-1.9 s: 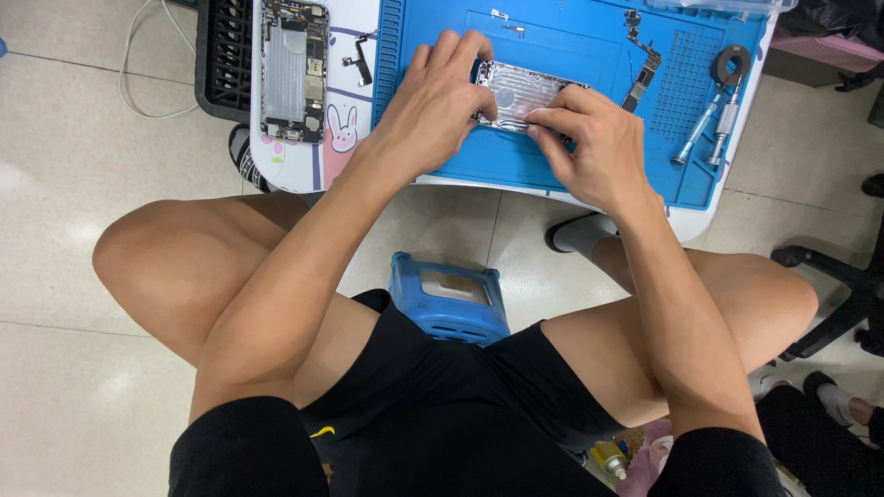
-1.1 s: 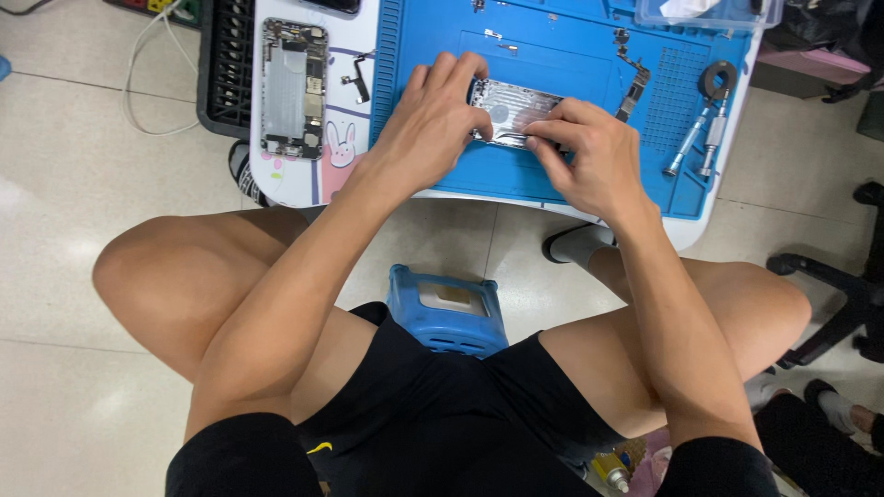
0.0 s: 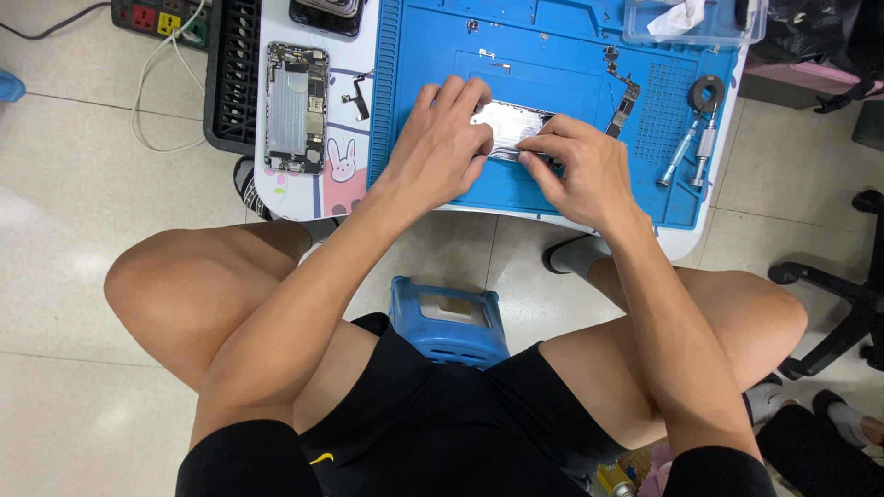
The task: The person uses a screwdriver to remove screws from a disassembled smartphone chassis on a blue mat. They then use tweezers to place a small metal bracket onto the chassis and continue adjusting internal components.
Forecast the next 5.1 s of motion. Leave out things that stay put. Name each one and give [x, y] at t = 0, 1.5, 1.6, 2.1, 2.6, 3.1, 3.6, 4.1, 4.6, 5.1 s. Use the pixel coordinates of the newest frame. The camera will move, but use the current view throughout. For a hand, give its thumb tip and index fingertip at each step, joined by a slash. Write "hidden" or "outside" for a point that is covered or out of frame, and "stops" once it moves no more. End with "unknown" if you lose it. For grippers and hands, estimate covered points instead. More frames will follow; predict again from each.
curved metal tweezers: [522, 150] [526, 151] [525, 151] [532, 145] [516, 154] [527, 145] [611, 105] [616, 106] [527, 184] [451, 201]
left hand: [483, 150]/[475, 153] [462, 149]/[479, 139] [462, 150]/[479, 137] [463, 151]/[479, 139] [465, 139]/[489, 135] [468, 140]/[487, 136] [472, 155]/[488, 131] [396, 169]/[396, 157] [410, 147]/[408, 150] [415, 136]/[405, 135]
right hand: [526, 152]/[518, 147] [530, 151]/[522, 149] [529, 152]/[521, 149] [536, 146]/[530, 144] [523, 156]/[516, 151] [532, 148]/[525, 141] [606, 104]/[595, 98] [623, 105]/[609, 106] [525, 187]/[520, 179] [443, 196]/[438, 185]

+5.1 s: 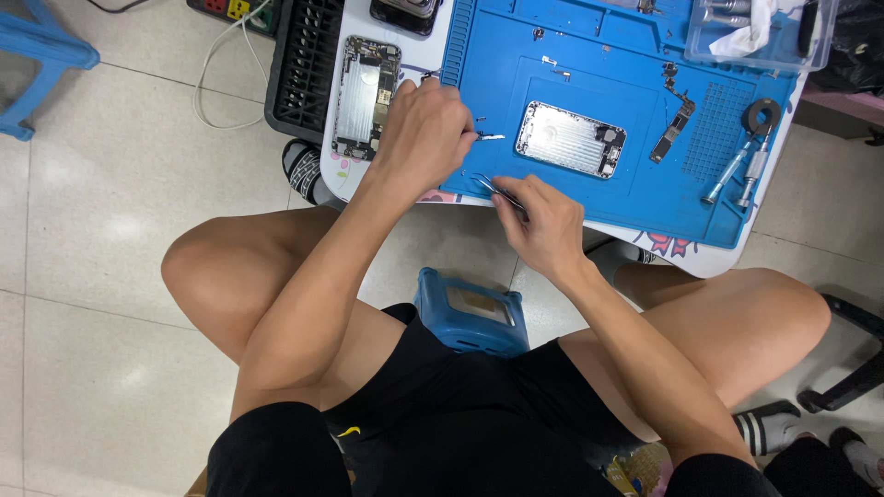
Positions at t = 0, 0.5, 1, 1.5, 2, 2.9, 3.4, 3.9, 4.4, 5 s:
curved metal tweezers: [506, 197] [493, 194] [502, 187] [582, 146] [580, 148] [638, 142] [617, 144] [607, 143] [573, 158] [560, 158]
tiny metal bracket: hidden hidden hidden hidden hidden [595, 110] [580, 119] [576, 120] hidden hidden
left hand: [474, 133]/[464, 131] [439, 163]/[448, 160] [454, 173]/[460, 168] [456, 176]/[460, 171] [466, 171]/[461, 168] [595, 101]/[587, 88] [584, 110]/[576, 101] [577, 115]/[571, 104] [513, 150]/[544, 114] [517, 157]/[541, 127]
right hand: [498, 193]/[494, 181] [486, 189]/[485, 187] [498, 184]/[495, 183] [592, 144]/[575, 133] [592, 146]/[572, 137] [637, 145]/[639, 135] [618, 146]/[620, 135] [613, 143]/[608, 137] [573, 154]/[573, 152] [565, 160]/[563, 151]

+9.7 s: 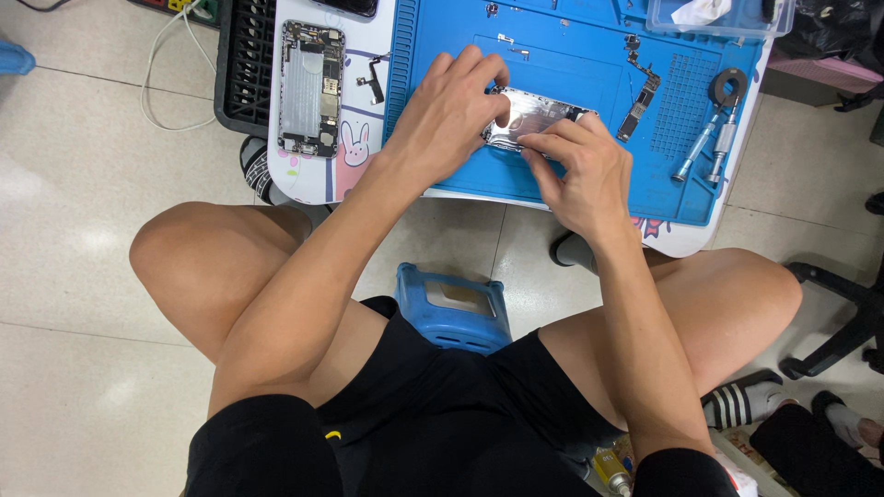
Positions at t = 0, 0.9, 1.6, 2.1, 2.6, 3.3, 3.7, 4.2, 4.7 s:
curved metal tweezers: [522, 145] [524, 138] [525, 141] [529, 141] [526, 142] [526, 143] [537, 135] [591, 119] [603, 137]
left hand: [475, 126]/[490, 123] [477, 129]/[491, 122] [475, 123]/[491, 123] [474, 119]/[492, 124] [475, 122]/[491, 124] [477, 126]/[491, 121] [479, 128]/[493, 123] [479, 147]/[486, 129] [434, 133]/[435, 116]
right hand: [525, 143]/[521, 141] [526, 138]/[524, 136] [530, 138]/[528, 139] [531, 140]/[526, 138] [532, 139]/[528, 141] [531, 139]/[526, 140] [541, 135]/[537, 133] [598, 120]/[591, 114] [608, 138]/[596, 128]

